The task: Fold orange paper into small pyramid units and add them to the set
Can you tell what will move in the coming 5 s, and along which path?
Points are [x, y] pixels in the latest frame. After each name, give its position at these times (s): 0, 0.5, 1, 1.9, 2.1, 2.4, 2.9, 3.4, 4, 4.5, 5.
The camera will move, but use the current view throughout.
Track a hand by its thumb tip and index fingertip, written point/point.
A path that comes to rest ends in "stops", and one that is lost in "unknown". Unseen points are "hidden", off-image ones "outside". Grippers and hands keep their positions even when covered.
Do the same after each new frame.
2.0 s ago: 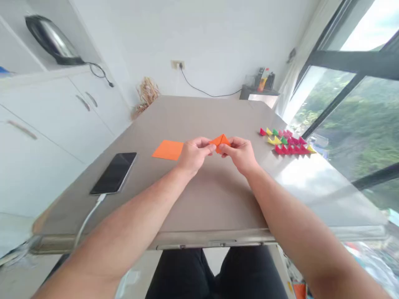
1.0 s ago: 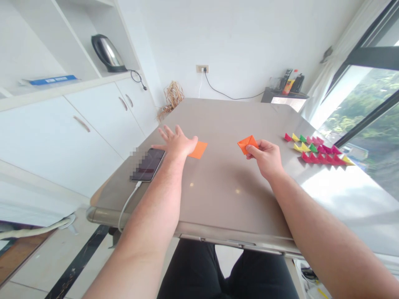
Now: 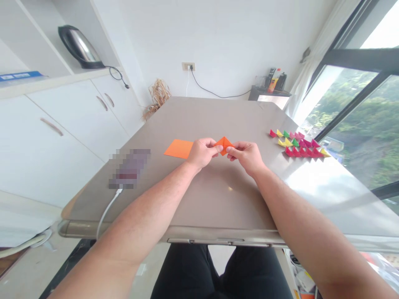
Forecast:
left hand: [224, 147]/[218, 152] [217, 141]/[216, 149] [221, 145]/[219, 137] [225, 150]/[227, 147] [223, 148]/[225, 146] [221, 146]/[222, 143] [222, 145]/[222, 143] [220, 146]/[225, 142] [218, 144]/[221, 142] [221, 145]/[220, 146] [227, 148]/[225, 146]
right hand: [225, 149]/[228, 153] [227, 145]/[228, 147] [229, 147]/[229, 150] [231, 151]/[231, 152] [229, 149]/[230, 150] [232, 149]/[224, 147] [234, 149]/[224, 146] [235, 149]/[224, 143] [235, 149]/[226, 144] [233, 148]/[228, 145] [226, 147]/[227, 150]

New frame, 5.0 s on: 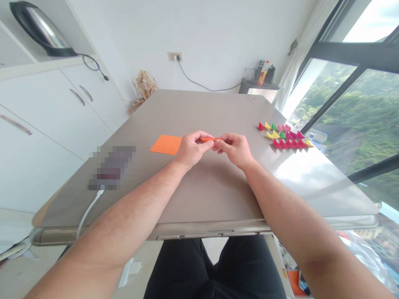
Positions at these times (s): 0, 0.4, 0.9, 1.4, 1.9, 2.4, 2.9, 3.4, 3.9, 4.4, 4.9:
left hand: [215, 142]/[213, 140] [214, 141]/[212, 141] [213, 140]/[210, 141] [215, 140]/[212, 139] [211, 137]/[209, 140] [210, 135]/[211, 139] [208, 133]/[209, 138] [213, 137]/[213, 138] [209, 141]/[211, 140] [214, 148]/[215, 138] [214, 148]/[214, 139]

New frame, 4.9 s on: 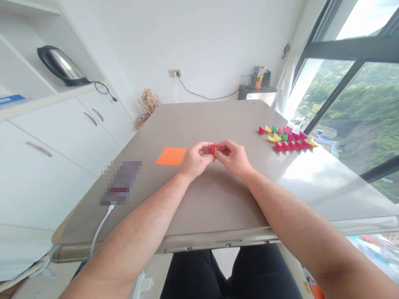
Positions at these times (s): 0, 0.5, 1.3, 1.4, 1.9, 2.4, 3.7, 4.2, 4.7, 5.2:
folded orange paper piece: [214, 150] [215, 152] [213, 145] [213, 146] [216, 146] [217, 158] [216, 160] [213, 149] stops
left hand: [216, 156]/[216, 147] [215, 156]/[215, 148] [210, 147]/[210, 146] [210, 147]/[211, 148] [216, 150]/[218, 143] [216, 156]/[213, 160] [216, 157]/[213, 161] [212, 148]/[209, 152] [216, 148]/[210, 147] [211, 144]/[212, 141]
right hand: [216, 154]/[215, 152] [218, 154]/[215, 152] [215, 147]/[212, 151] [217, 142]/[214, 151] [218, 145]/[219, 150] [218, 158]/[221, 159] [218, 161]/[222, 163] [219, 146]/[219, 147] [221, 148]/[218, 149] [224, 148]/[217, 149]

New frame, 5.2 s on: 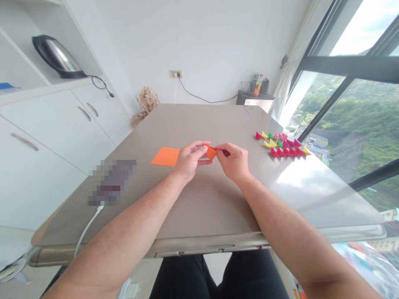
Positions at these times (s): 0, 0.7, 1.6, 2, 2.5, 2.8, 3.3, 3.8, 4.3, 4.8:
left hand: [209, 147]/[210, 144] [207, 148]/[208, 148] [208, 149]/[206, 144] [213, 152]/[208, 140] [211, 151]/[208, 145] [210, 148]/[206, 146] [209, 148]/[206, 146] [210, 149]/[206, 148] [211, 155]/[208, 154] [210, 154]/[207, 153]
right hand: [222, 151]/[215, 152] [218, 153]/[215, 150] [213, 152]/[212, 153] [211, 151]/[213, 152] [209, 154]/[214, 158] [208, 155]/[211, 159] [207, 154]/[213, 161] [208, 155]/[216, 163] [212, 155]/[216, 162] [214, 154]/[217, 159]

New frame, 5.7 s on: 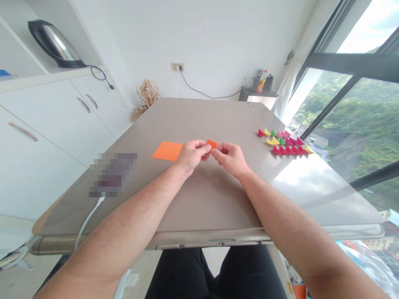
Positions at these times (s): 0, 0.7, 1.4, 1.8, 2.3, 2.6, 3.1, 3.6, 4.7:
left hand: [213, 147]/[211, 151] [213, 147]/[210, 149] [212, 149]/[213, 139] [212, 149]/[210, 146] [211, 148]/[212, 144] [213, 149]/[214, 143] [212, 150]/[212, 148] stops
right hand: [212, 152]/[219, 158] [216, 152]/[219, 157] [215, 150]/[215, 147] [218, 150]/[217, 148] [216, 151]/[216, 148] [216, 150]/[219, 147] [214, 153]/[218, 149] [216, 151]/[216, 149] [220, 150]/[214, 148]

